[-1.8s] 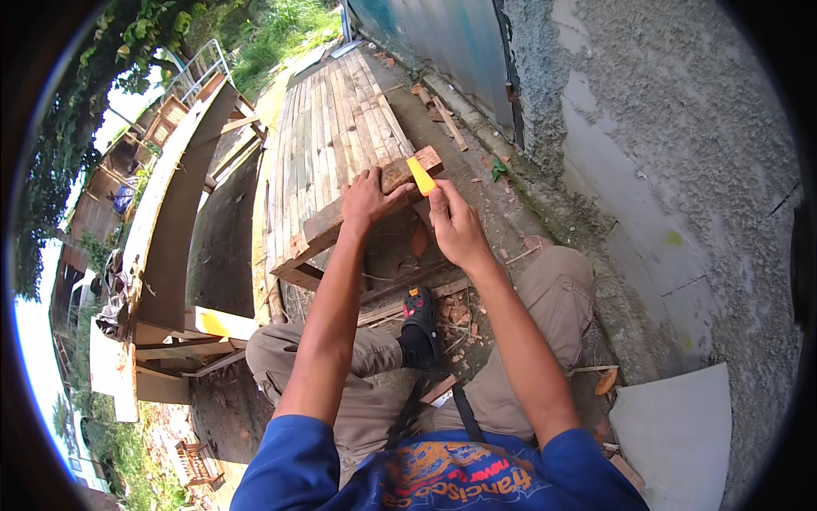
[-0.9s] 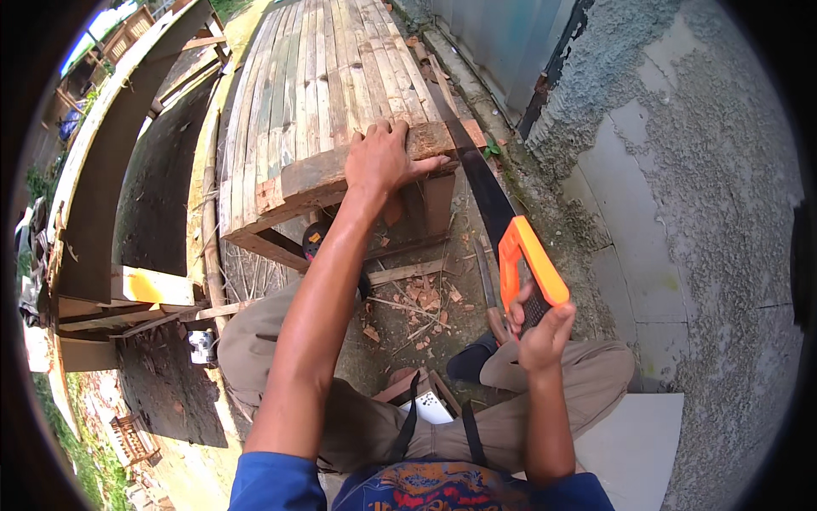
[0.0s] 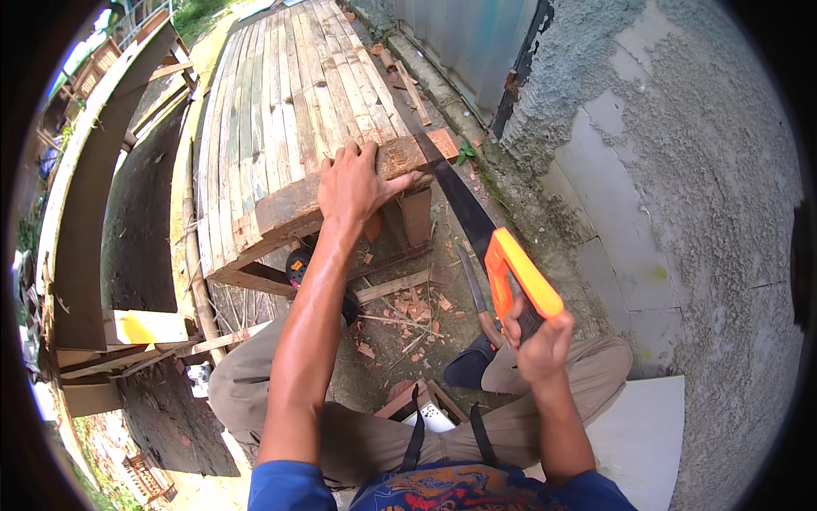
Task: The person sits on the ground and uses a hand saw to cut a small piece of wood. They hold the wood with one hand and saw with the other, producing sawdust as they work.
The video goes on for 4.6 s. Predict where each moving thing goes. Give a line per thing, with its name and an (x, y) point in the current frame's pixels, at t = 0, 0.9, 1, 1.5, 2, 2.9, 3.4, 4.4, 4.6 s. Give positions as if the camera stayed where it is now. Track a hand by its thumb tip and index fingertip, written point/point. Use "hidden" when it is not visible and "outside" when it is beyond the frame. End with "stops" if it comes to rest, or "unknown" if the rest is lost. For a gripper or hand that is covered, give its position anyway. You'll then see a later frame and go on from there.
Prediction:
hand saw with orange handle: (475, 221) (451, 154) (478, 226) (437, 141) (436, 108) (477, 245) (441, 152) (465, 179) (441, 129)
left hand: (415, 179)/(370, 153) (408, 171)/(362, 151) (405, 173)/(360, 154) (414, 181)/(372, 155) (411, 183)/(371, 157) (408, 184)/(368, 159) (413, 173)/(371, 149) (414, 175)/(372, 151) (408, 158)/(364, 139)
right hand: (569, 319)/(512, 310) (486, 222)/(469, 234) (544, 322)/(503, 319) (472, 197)/(465, 218) (463, 155)/(452, 184) (554, 354)/(506, 341) (492, 221)/(465, 238) (552, 240)/(504, 261) (515, 161)/(482, 203)

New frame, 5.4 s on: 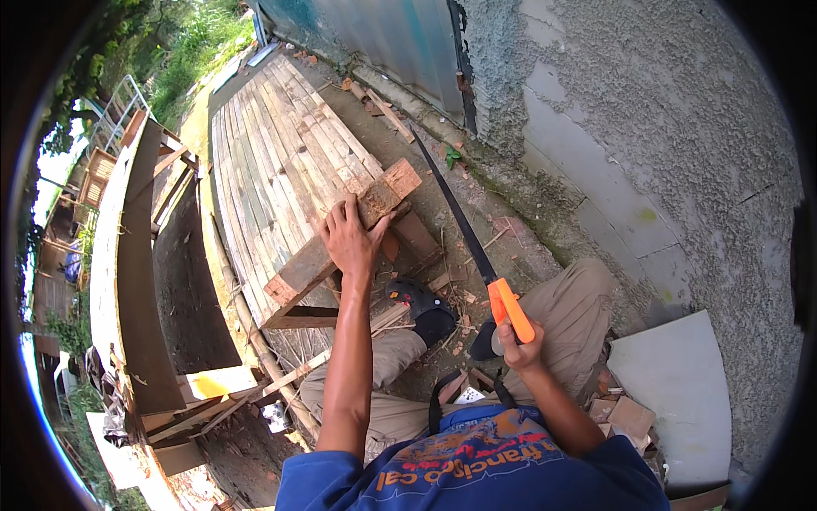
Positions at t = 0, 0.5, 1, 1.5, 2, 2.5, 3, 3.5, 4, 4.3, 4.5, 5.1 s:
hand saw with orange handle: (479, 254) (468, 266) (457, 254) (434, 248) (437, 235) (442, 228) (459, 225) (447, 200) (412, 142) (456, 217) (467, 238) (427, 160)
short wooden plank: (345, 230) (344, 229) (343, 227) (343, 229) (345, 227) (351, 213) (357, 203) (359, 219) (369, 233) (369, 232) (364, 227) (359, 223)
left hand: (390, 216)/(351, 196) (368, 211)/(349, 198) (360, 189)/(349, 194) (359, 186)/(351, 195) (362, 182)/(352, 193) (370, 171)/(361, 181) (359, 163)/(347, 172) (400, 210)/(375, 189) (413, 220)/(383, 202) (411, 221)/(383, 203) (407, 215)/(381, 198) (402, 201)/(375, 197)
right hand: (500, 327)/(502, 326) (491, 340)/(502, 325) (486, 337)/(485, 305) (460, 322)/(467, 314) (469, 301)/(475, 302) (468, 295)/(472, 298) (489, 282)/(495, 284) (480, 235)/(497, 250) (433, 153)/(454, 163) (475, 255)/(494, 277) (488, 286)/(500, 304) (456, 183)/(483, 211)

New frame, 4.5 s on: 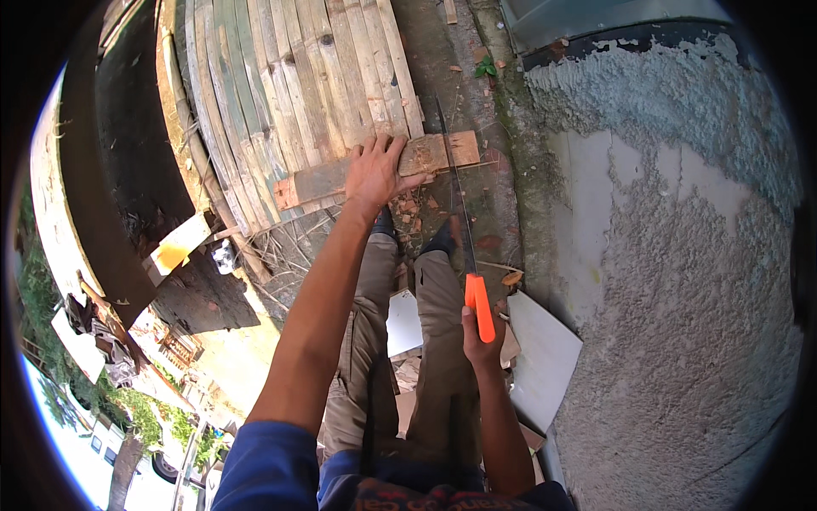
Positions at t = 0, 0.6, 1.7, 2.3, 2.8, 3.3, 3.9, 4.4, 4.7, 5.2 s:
hand saw with orange handle: (467, 250) (484, 256) (481, 116) (434, 82) (427, 85) (425, 82) (429, 91) (447, 99) (440, 110) (476, 221)
left hand: (424, 178)/(403, 139) (426, 170)/(396, 133) (385, 111)/(379, 126) (389, 116)/(383, 129) (393, 118)/(387, 131) (391, 121)/(386, 133) (388, 115)/(384, 128) (389, 122)/(381, 132) (390, 130)/(379, 136) (390, 137)/(381, 142)
right hand: (464, 310)/(465, 320) (490, 330)/(491, 345) (556, 156)/(539, 181) (447, 59)/(458, 84) (435, 70)/(450, 90) (432, 68)/(447, 91) (430, 71)/(439, 92) (468, 119)/(470, 142) (447, 138)/(454, 157) (485, 301)/(487, 310)

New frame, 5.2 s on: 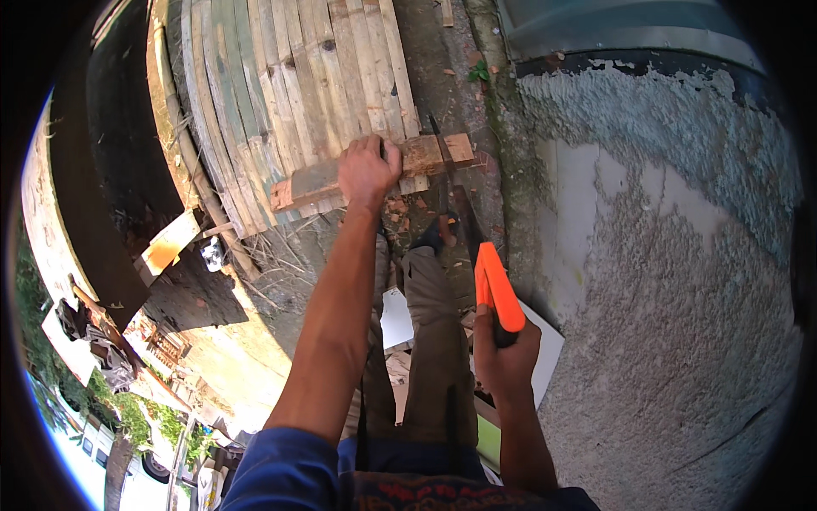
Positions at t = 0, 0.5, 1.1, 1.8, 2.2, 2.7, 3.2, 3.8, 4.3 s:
hand saw with orange handle: (472, 233) (474, 233) (452, 159) (489, 250) (469, 211) (477, 242) (493, 266) (467, 204) (457, 171)
right hand: (478, 306)/(480, 314) (488, 307)/(484, 309) (470, 238)/(471, 241) (502, 323)/(500, 322) (480, 283)/(480, 281) (490, 318)/(487, 312) (503, 345)/(503, 344) (482, 271)/(480, 280) (475, 251)/(474, 258)

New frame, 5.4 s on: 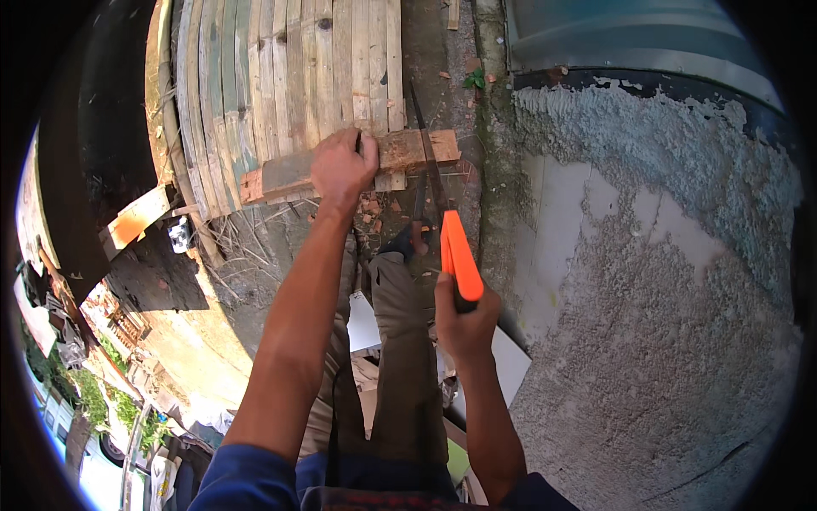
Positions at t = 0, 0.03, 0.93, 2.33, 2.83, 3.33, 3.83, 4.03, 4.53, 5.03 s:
hand saw with orange handle: (440, 201) (446, 230) (438, 172) (442, 230) (438, 246) (432, 182) (435, 180) (460, 293) (440, 234) (449, 297)
left hand: (366, 133)/(358, 140) (365, 133)/(357, 140) (366, 129)/(358, 135) (365, 130)/(353, 134) (391, 170)/(357, 127) (395, 174)/(360, 139) (401, 178)/(365, 138) (400, 178)/(365, 138) (397, 184)/(367, 140) (395, 194)/(374, 149)
right hand: (444, 289)/(445, 287) (449, 315)/(450, 312) (442, 247)/(443, 258) (431, 330)/(434, 332) (426, 341)/(428, 338) (424, 259)/(429, 273) (429, 259)/(432, 259) (458, 373)/(459, 374) (434, 309)/(437, 326) (438, 387)/(439, 400)

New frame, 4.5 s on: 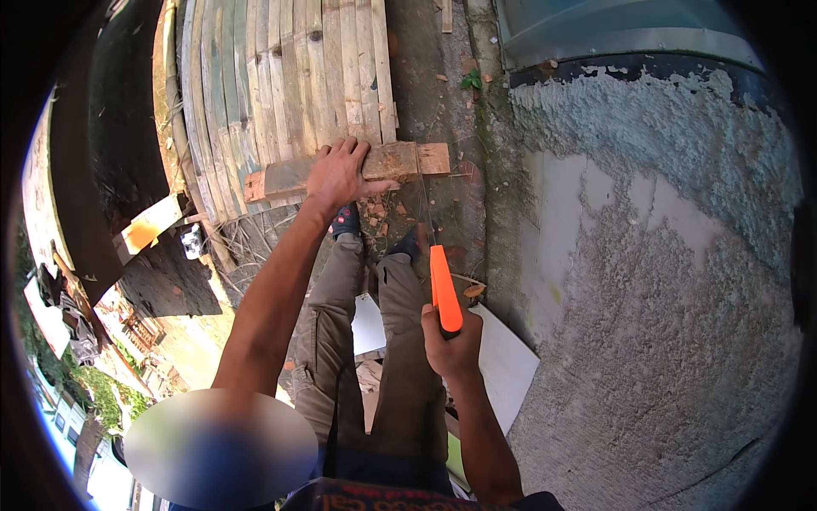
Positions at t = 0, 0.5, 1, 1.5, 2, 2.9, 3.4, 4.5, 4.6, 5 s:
hand saw with orange handle: (431, 231) (445, 294) (442, 272) (445, 291) (436, 268) (412, 211) (413, 220) (432, 257) (428, 195) (434, 237)
short wooden plank: (346, 171) (348, 171) (354, 168) (359, 177) (344, 150) (346, 151) (345, 155) stops
left hand: (393, 187)/(363, 146) (393, 197)/(371, 154) (389, 160)/(355, 130) (382, 179)/(360, 145) (360, 168)/(353, 124) (349, 119)/(335, 113) (352, 123)/(338, 114) (358, 126)/(352, 128) stops
right hand: (428, 304)/(431, 322) (435, 383)/(436, 396) (428, 360)/(431, 374) (436, 356)/(442, 367) (428, 335)/(430, 344) (402, 274)/(405, 271) (407, 283)/(409, 284) (426, 313)/(427, 311) (419, 259)/(421, 259) (425, 302)/(430, 301)

